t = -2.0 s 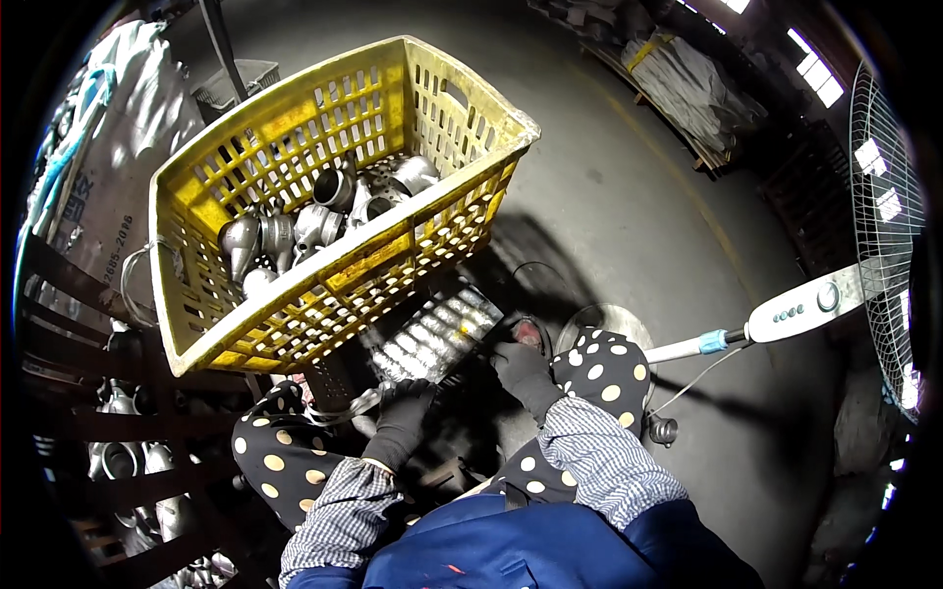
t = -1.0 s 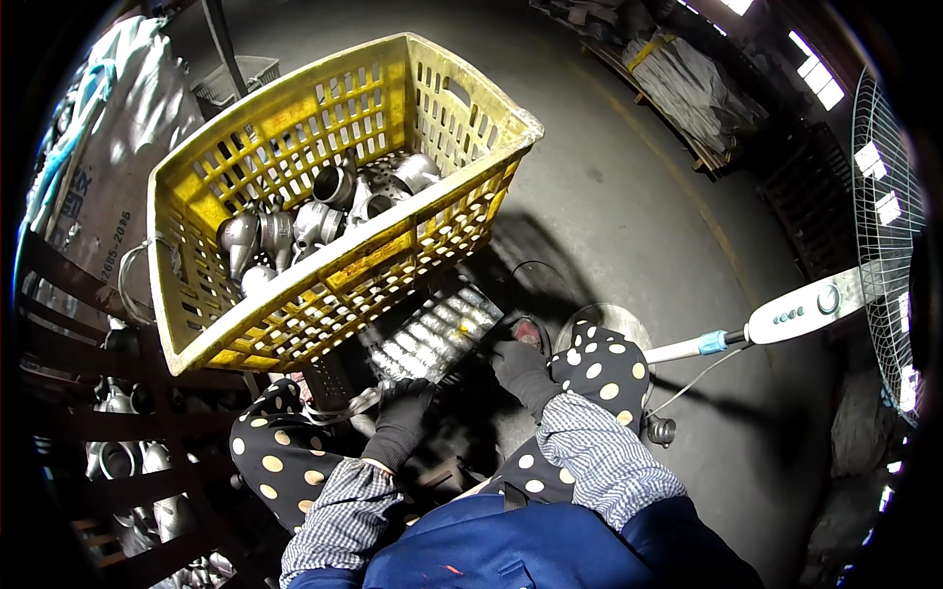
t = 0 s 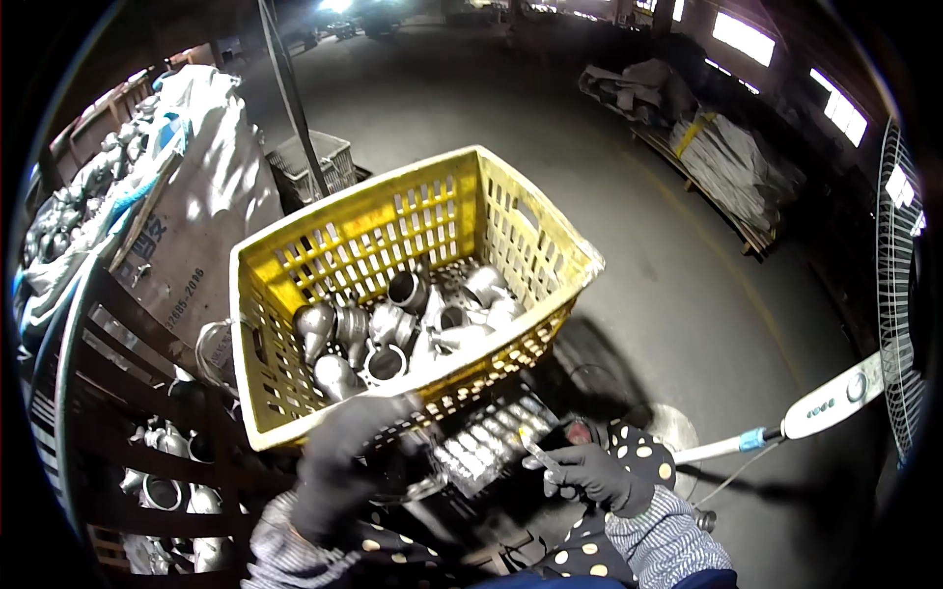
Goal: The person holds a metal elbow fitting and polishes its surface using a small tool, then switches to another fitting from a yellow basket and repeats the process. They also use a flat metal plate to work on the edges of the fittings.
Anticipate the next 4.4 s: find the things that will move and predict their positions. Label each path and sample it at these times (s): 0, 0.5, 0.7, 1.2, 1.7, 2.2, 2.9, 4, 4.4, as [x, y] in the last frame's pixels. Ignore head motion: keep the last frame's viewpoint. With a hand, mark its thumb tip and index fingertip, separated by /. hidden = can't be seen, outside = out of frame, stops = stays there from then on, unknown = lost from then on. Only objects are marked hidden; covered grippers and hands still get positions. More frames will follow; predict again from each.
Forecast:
silver metal elbow fitting: [390, 325] [390, 325] [390, 325] [390, 331] [325, 269] [474, 551] [483, 544] [444, 523] [437, 519]
small thin metal spatula tool: [539, 454] [543, 447] [551, 453] [545, 452] [545, 435] [536, 488] [530, 515] [486, 548] [520, 476]
left hand: [411, 440]/[414, 408] [394, 326]/[400, 308] [380, 301]/[380, 287] [405, 295]/[405, 293] [307, 278]/[319, 279] [441, 549]/[448, 541] [463, 558]/[465, 535] [444, 557]/[443, 540] [435, 547]/[432, 539]
right hand: [541, 474]/[525, 467] [542, 467]/[525, 463] [544, 471]/[528, 467] [544, 464]/[527, 463] [546, 451]/[529, 449] [502, 524]/[489, 509] [503, 544]/[490, 525] [518, 566]/[500, 542] [539, 503]/[530, 481]

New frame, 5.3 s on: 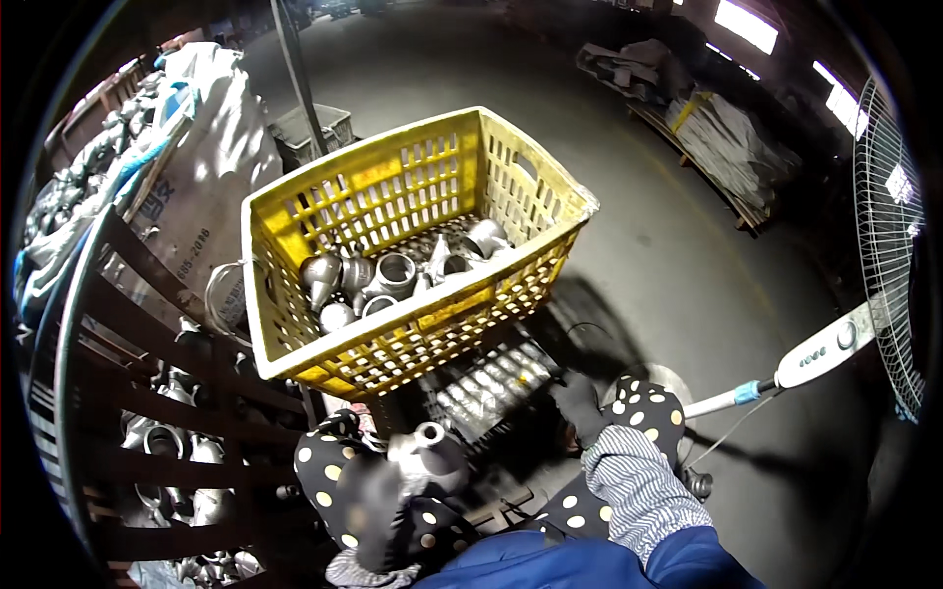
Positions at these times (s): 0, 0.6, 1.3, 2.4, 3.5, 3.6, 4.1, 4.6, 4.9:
silver metal elbow fitting: [427, 459] [337, 278] [351, 293] stops
small thin metal spatula tool: [548, 377] hidden hidden [588, 395] [540, 470] [541, 467] [527, 497] [513, 497] [506, 510]
flat rectangular metal plate: [492, 389] [492, 389] [494, 390] [500, 476] stops
left hand: [400, 475]/[397, 459] [317, 249]/[314, 253] [465, 444]/[471, 434] [450, 511]/[464, 491] [450, 507]/[455, 485] stops
right hand: [549, 385]/[547, 375] [544, 385]/[550, 388] [547, 370]/[552, 370] [567, 427]/[557, 418] [574, 487]/[558, 462] [574, 485]/[559, 460] [552, 506]/[539, 487] [547, 506]/[526, 491] [541, 514]/[519, 501]

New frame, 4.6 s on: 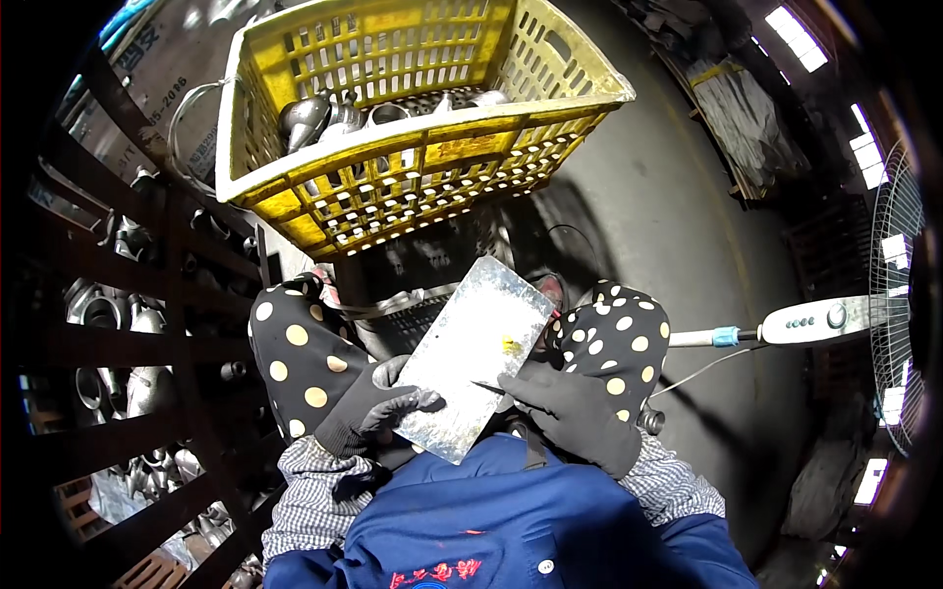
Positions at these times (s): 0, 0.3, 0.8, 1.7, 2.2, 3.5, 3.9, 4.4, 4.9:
small thin metal spatula tool: [494, 389] [484, 403] [536, 325] [537, 332] [543, 323] [525, 339] [539, 330] [531, 340] [525, 335]
right hand: [531, 404]/[510, 383] [524, 412]/[501, 393] [561, 352]/[549, 324] [560, 352]/[552, 328] [567, 349]/[552, 326] [547, 354]/[535, 337] [562, 345]/[543, 330] [555, 352]/[539, 331] [550, 349]/[537, 331]

